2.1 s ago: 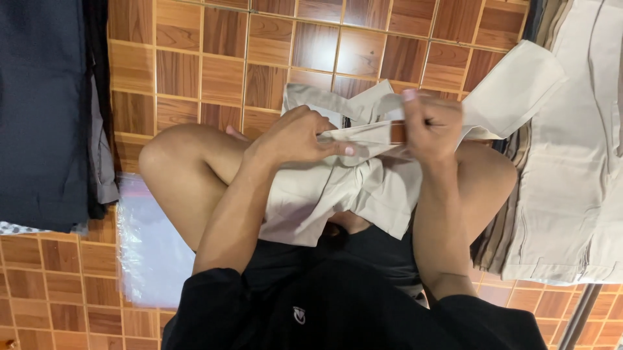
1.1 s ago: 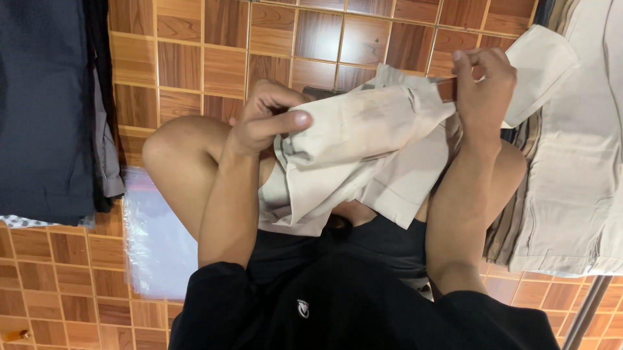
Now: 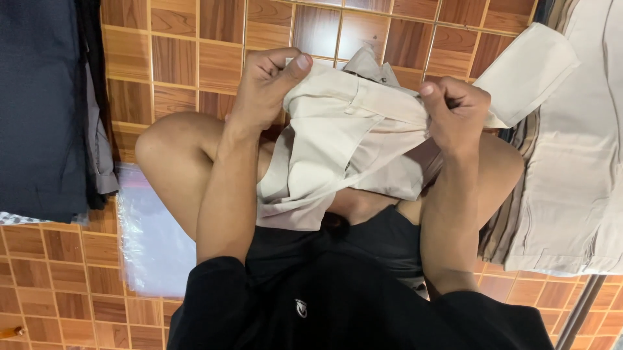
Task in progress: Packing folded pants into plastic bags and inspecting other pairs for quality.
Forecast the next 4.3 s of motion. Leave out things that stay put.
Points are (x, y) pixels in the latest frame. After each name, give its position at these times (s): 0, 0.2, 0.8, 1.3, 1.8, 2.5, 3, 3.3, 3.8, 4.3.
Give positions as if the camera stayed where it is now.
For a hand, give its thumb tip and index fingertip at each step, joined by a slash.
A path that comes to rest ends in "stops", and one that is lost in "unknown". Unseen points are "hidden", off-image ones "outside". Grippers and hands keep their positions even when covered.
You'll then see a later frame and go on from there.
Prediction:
cream pants with brown waist patch: (350, 136) (354, 137) (356, 141) (357, 142) (356, 143) (349, 131) (356, 157) (350, 148) (353, 127) (363, 140)
left hand: (305, 61)/(302, 87) (315, 60)/(305, 86) (332, 111)/(335, 53) (327, 96)/(332, 35) (331, 100)/(337, 48) (330, 92)/(320, 72) (341, 142)/(356, 108) (311, 107)/(315, 136) (327, 86)/(305, 60) (337, 116)/(342, 88)
right hand: (428, 84)/(439, 112) (414, 86)/(436, 115) (429, 82)/(437, 109) (429, 83)/(437, 112) (428, 86)/(436, 111) (348, 192)/(327, 174) (356, 94)/(372, 49) (368, 101)/(394, 68) (417, 61)/(415, 59) (470, 46)/(468, 50)

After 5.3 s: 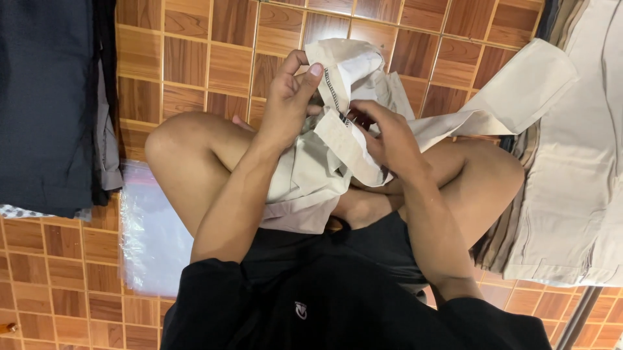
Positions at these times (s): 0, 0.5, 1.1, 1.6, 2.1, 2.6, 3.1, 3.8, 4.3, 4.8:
cream pants with brown waist patch: (346, 136) (347, 139) (350, 152) (350, 150) (346, 146) (350, 147) (345, 141) (349, 134) (351, 121) (350, 124)
left hand: (319, 70)/(319, 67) (324, 84)/(316, 60) (349, 139)/(358, 68) (348, 135)/(356, 71) (346, 134)/(360, 80) (345, 124)/(344, 122) (340, 121)/(347, 121) (335, 110)/(345, 104) (333, 108)/(352, 102) (328, 107)/(352, 95)
right hand: (353, 129)/(351, 106) (317, 178)/(310, 172) (374, 134)/(372, 144) (357, 131)/(358, 128) (365, 129)/(364, 131) (371, 133)/(373, 136) (373, 131)/(374, 139) (419, 20)/(416, 23) unknown

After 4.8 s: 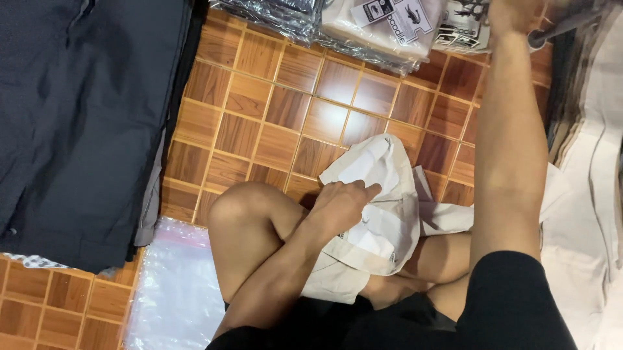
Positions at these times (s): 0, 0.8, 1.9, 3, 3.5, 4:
cream pants with brown waist patch: (375, 214) (372, 227) (374, 235) (372, 237) (367, 219) (375, 213)
small black thread snips: hidden (381, 243) (382, 220) (378, 213) (415, 190) (478, 63)
left hand: (357, 197)/(378, 188) (358, 204)/(364, 202) (370, 205)/(369, 209) (355, 190)/(354, 191) (330, 173)/(303, 152) (357, 173)/(352, 137)
right hand: outside (389, 244)/(376, 244) (391, 235)/(381, 219) (391, 225)/(380, 209) (411, 191)/(417, 187) (477, 70)/(484, 63)

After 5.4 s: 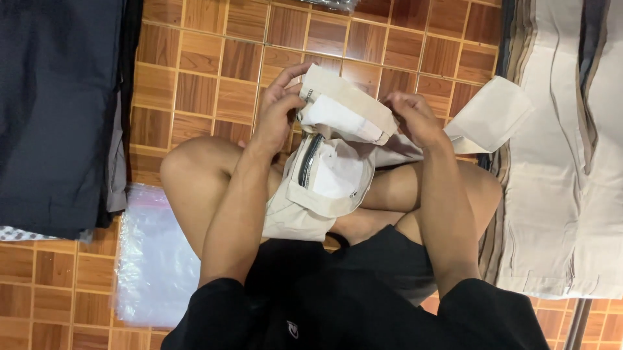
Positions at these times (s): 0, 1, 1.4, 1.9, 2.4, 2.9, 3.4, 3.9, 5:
cream pants with brown waist patch: (339, 151) (343, 162) (336, 157) (343, 154) (338, 150) (360, 152) (360, 155) (345, 160) (356, 142)
left hand: (299, 110)/(311, 65) (312, 80)/(309, 60) (327, 99)/(327, 105) (306, 95)/(321, 72) (329, 102)/(327, 98) (347, 126)/(349, 129) (320, 105)/(313, 115) (361, 133)/(350, 120) (332, 128)/(334, 131)
right hand: (395, 98)/(383, 107) (364, 115)/(359, 116) (362, 136)/(358, 120) (394, 100)/(390, 109) (381, 144)/(378, 135) (449, 72)/(458, 64) (432, 112)/(416, 100) (366, 120)/(356, 108) (378, 121)/(387, 96)

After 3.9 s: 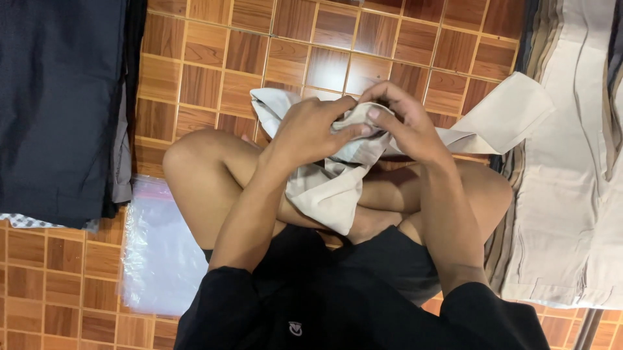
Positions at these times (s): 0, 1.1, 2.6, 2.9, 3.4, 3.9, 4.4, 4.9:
cream pants with brown waist patch: (346, 156) (357, 137) (365, 120) (359, 117) (366, 109) (362, 123) (362, 118) (383, 106)
left hand: (362, 128)/(352, 114) (332, 122)/(334, 125) (315, 109)/(301, 96) (314, 87)/(309, 84) (283, 75)/(289, 68) (301, 102)/(295, 106) (291, 96)/(298, 97) (324, 125)/(327, 96)
right hand: (368, 114)/(359, 101) (382, 115)/(392, 88) (434, 77)/(431, 70) (391, 110)/(401, 80) (431, 82)/(447, 61) (432, 89)/(428, 94) (425, 92)/(422, 92) (453, 67)/(436, 73)

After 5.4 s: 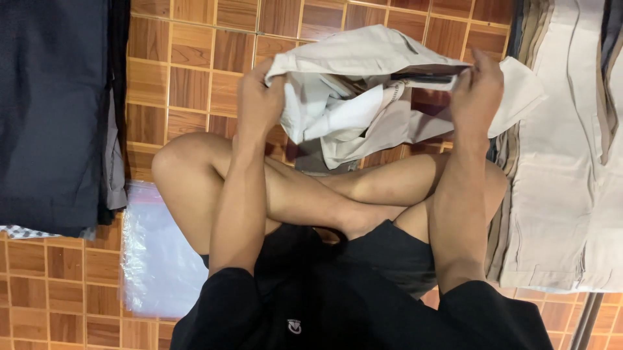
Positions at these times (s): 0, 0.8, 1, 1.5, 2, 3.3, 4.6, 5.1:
cream pants with brown waist patch: (365, 92) (367, 99) (366, 86) (366, 94) (369, 104) (357, 107) (352, 109) (357, 109)
left hand: (278, 75)/(287, 62) (324, 75)/(322, 91) (301, 60)/(303, 66) (345, 100)/(338, 104) (327, 102)/(307, 122) (352, 98)/(346, 108) (350, 99)/(343, 116) (337, 82)/(329, 84)
right hand: (468, 77)/(472, 49) (414, 61)/(437, 50) (327, 132)/(348, 111) (365, 105)/(364, 95) (390, 124)/(389, 116) (355, 108)/(356, 111) (366, 104)/(369, 102) (408, 88)/(424, 92)

